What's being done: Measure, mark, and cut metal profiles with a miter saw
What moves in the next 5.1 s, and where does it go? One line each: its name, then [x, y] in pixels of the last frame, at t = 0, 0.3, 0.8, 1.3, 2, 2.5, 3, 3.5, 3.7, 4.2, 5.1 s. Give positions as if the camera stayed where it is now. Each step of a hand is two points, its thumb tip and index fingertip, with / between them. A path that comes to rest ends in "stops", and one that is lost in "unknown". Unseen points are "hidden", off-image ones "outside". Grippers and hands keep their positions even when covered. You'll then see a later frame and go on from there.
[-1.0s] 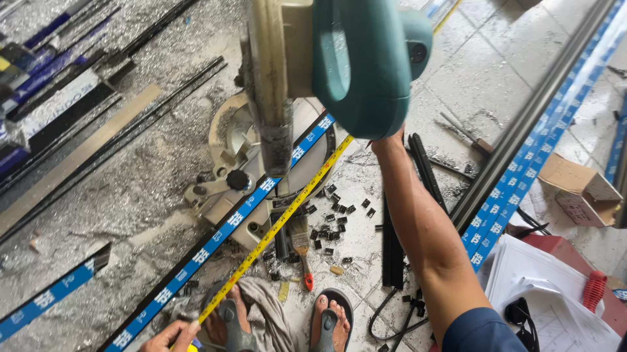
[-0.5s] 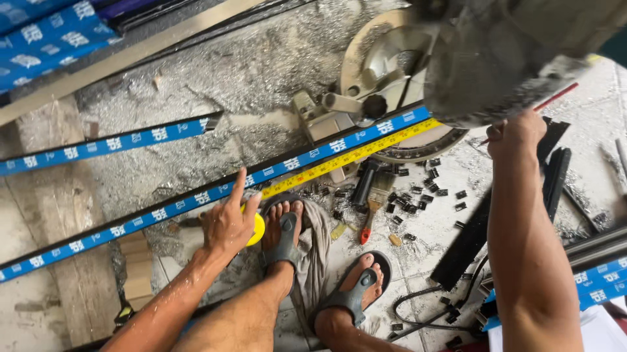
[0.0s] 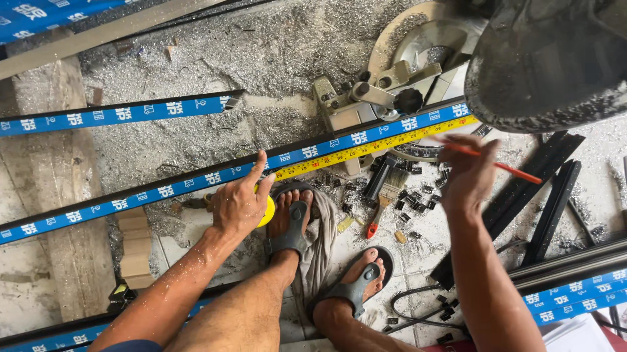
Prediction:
yellow tape measure: [263, 209] [263, 208] [264, 207] [257, 209] [233, 211] [232, 212] [232, 212] [233, 214] [234, 213] [234, 212] [278, 230]
orange pencil: [487, 160] [399, 171] [371, 155] [350, 159] [311, 163] [308, 167] [308, 166] [308, 168] [307, 167] [309, 167] [518, 207]
left hand: [270, 179]/[264, 152] [270, 176]/[265, 151] [269, 175]/[265, 150] [262, 175]/[255, 152] [237, 178]/[234, 158] [237, 180]/[233, 159] [235, 180]/[232, 158] [237, 179]/[233, 159] [237, 179]/[233, 158] [238, 179]/[234, 157] [271, 207]/[265, 207]
right hand: [500, 143]/[453, 136] [366, 159]/[352, 163] [330, 154]/[320, 154] [310, 157]/[302, 159] [275, 168]/[268, 166] [276, 169]/[270, 168] [276, 167]/[270, 165] [277, 167]/[271, 166] [277, 169]/[272, 167] [278, 168]/[274, 167] [500, 173]/[500, 162]

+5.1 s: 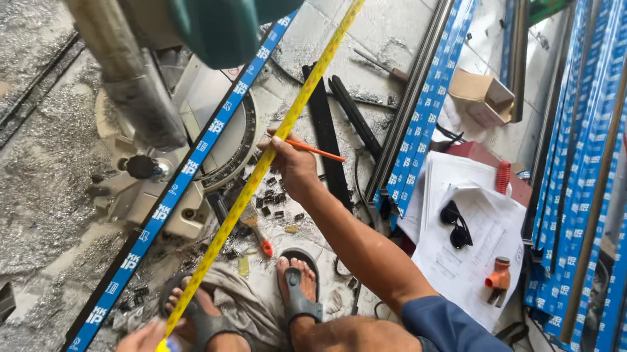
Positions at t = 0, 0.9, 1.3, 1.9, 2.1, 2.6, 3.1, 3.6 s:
yellow tape measure: [165, 344] [243, 293] [250, 280] [247, 277] [247, 278] [248, 277] [247, 279] [250, 274]
orange pencil: [308, 148] [266, 273] [274, 289] [271, 285] [272, 285] [270, 286] [269, 286] [270, 279]
long black metal profile with blue film: [176, 191] [176, 191] [145, 239] [144, 243] [139, 255] [140, 254] [122, 271] [117, 254]
left hand: [163, 322]/[163, 326] [233, 267]/[220, 255] [115, 250]/[110, 258] [108, 269]/[98, 288] [72, 338]/[62, 348] [110, 343]/outside [163, 211]/[85, 213] [156, 198]/[113, 203]
right hand: [273, 140]/[269, 132] [237, 294]/[232, 267] [255, 285]/[243, 260] [252, 284]/[244, 260] [254, 283]/[246, 260] [252, 284]/[244, 259] [252, 283]/[243, 259] [267, 268]/[250, 244]

